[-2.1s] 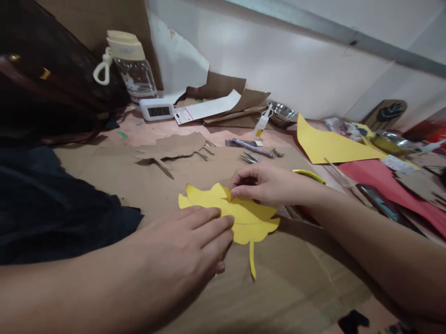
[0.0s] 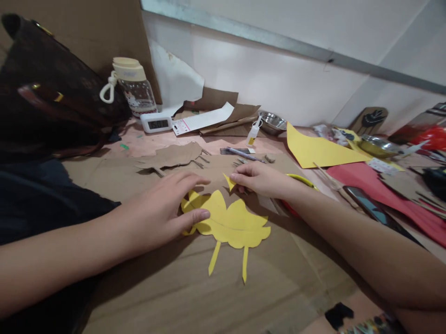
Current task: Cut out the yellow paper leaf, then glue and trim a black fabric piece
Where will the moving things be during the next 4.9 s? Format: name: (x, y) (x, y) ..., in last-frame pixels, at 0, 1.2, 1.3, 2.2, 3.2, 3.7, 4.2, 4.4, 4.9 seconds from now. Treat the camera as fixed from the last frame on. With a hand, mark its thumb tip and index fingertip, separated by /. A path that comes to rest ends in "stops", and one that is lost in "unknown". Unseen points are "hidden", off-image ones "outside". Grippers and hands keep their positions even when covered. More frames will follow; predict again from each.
yellow paper leaf cutout: (226, 223) hidden hidden (147, 140) stops
small yellow paper triangle: (230, 183) (221, 199) stops
red and yellow handled scissors: (293, 179) (293, 179) (293, 179) (293, 179) (278, 185) (273, 204) (263, 243) (233, 244) (243, 254)
large black fabric sheet: (45, 209) (45, 209) (45, 209) (45, 209) outside outside hidden hidden hidden
brown cardboard leaf template: (173, 158) (173, 158) (172, 155) (167, 145) (167, 145) (167, 145) hidden hidden hidden
right hand: (227, 177)/(237, 190) (230, 176)/(225, 174) (206, 176)/(196, 162) (223, 179)/(217, 163) (285, 193)/(273, 176) unknown

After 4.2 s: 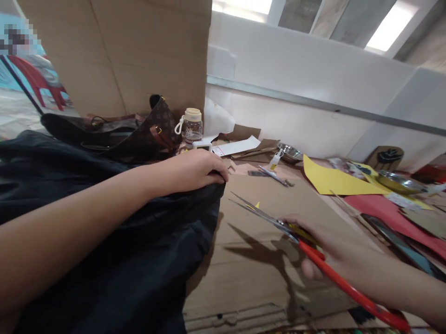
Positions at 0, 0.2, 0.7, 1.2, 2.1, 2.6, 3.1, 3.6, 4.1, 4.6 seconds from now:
red and yellow handled scissors: (294, 238) (276, 230) (287, 230) (233, 159) (263, 174) (252, 164) (265, 196) (277, 224) (276, 224) (269, 222)
large black fabric sheet: (125, 255) (119, 261) (104, 255) (91, 266) (108, 241) (111, 232) (110, 235) (103, 236) (112, 236) (114, 236)
left hand: (221, 180)/(227, 186) (222, 180)/(224, 186) (222, 162)/(217, 166) (226, 148)/(220, 154) (211, 178)/(207, 170) (203, 155)/(204, 154) stops
right hand: (301, 258)/(274, 226) (274, 262)/(254, 219) (267, 236)/(266, 220) (209, 163)/(216, 157) (242, 178)/(245, 174) (237, 171)/(239, 168) unknown

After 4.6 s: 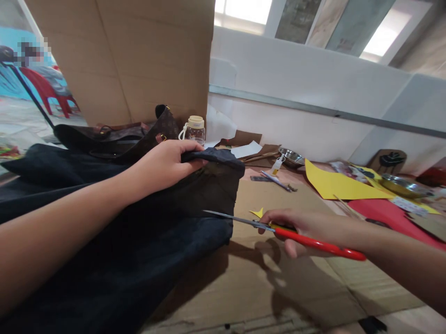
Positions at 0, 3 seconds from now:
red and yellow handled scissors: (273, 229) (241, 234)
large black fabric sheet: (129, 246) (111, 251)
left hand: (207, 163)/(206, 161) (194, 189)/(193, 189)
right hand: (272, 255)/(263, 239) (225, 228)/(204, 270)

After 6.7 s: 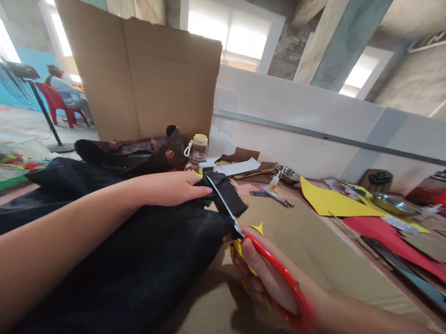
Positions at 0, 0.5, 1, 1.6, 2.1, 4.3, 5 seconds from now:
red and yellow handled scissors: (241, 238) (240, 233) (238, 229) (243, 232) (248, 229) (308, 227) (312, 227)
large black fabric sheet: (132, 255) (126, 255) (131, 255) (132, 256) (139, 249) (140, 263) (129, 257)
small black fabric piece: (227, 197) (218, 207) (206, 207) (204, 215) hidden hidden (211, 326)
left hand: (215, 190)/(206, 198) (214, 202)/(207, 205) (200, 209)/(191, 209) (200, 215)/(197, 217) (215, 198)/(207, 196) (197, 190)/(200, 188) (184, 189)/(180, 193)

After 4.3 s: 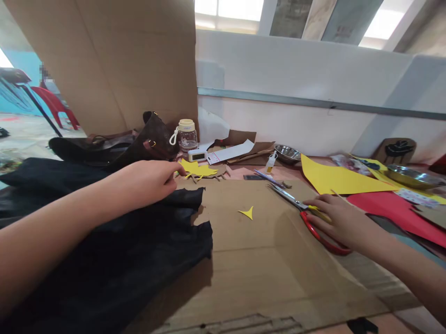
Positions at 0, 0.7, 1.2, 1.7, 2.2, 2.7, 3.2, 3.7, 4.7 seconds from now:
large black fabric sheet: (115, 255) (93, 255) (101, 256) (155, 201) stops
small black fabric piece: hidden (172, 319) (225, 240) (252, 198) (268, 199) (250, 205) (266, 205) (261, 207) (260, 194)
left hand: (175, 179)/(182, 177) (157, 179)/(154, 184) (134, 191)/(142, 204) (209, 170)/(212, 165) (268, 197)/(271, 199) (252, 194)/(249, 192) (251, 204)/(260, 206) (249, 200)/(254, 194) (249, 191)/(245, 195)
right hand: (306, 212)/(300, 205) (176, 303)/(174, 304) (184, 206)/(180, 207) (258, 197)/(249, 196) (286, 201)/(279, 201) (265, 194)/(260, 188) (261, 204)/(257, 206) (263, 200)/(261, 203) (267, 189)/(268, 191)

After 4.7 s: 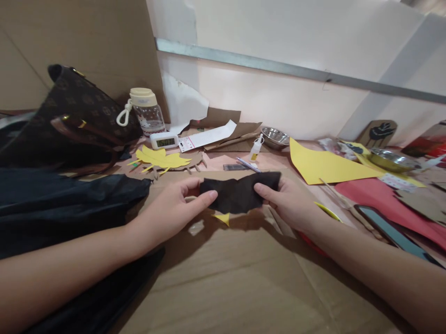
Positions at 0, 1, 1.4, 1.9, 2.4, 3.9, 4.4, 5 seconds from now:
small black fabric piece: (238, 193) (243, 211) (238, 207) (229, 212) (233, 199) (232, 206) stops
left hand: (222, 192)/(219, 195) (221, 225)/(226, 218) (227, 228)/(228, 214) (222, 214)/(221, 216) (217, 219)/(217, 221) (214, 233)/(218, 233) (215, 221)/(217, 215) (217, 206)/(217, 210)
right hand: (248, 187)/(250, 187) (259, 198)/(256, 180) (236, 239)/(229, 212) (228, 229)/(226, 219) (241, 198)/(233, 199) (242, 219)/(229, 219) (240, 214)/(227, 215) (241, 210)/(226, 210)

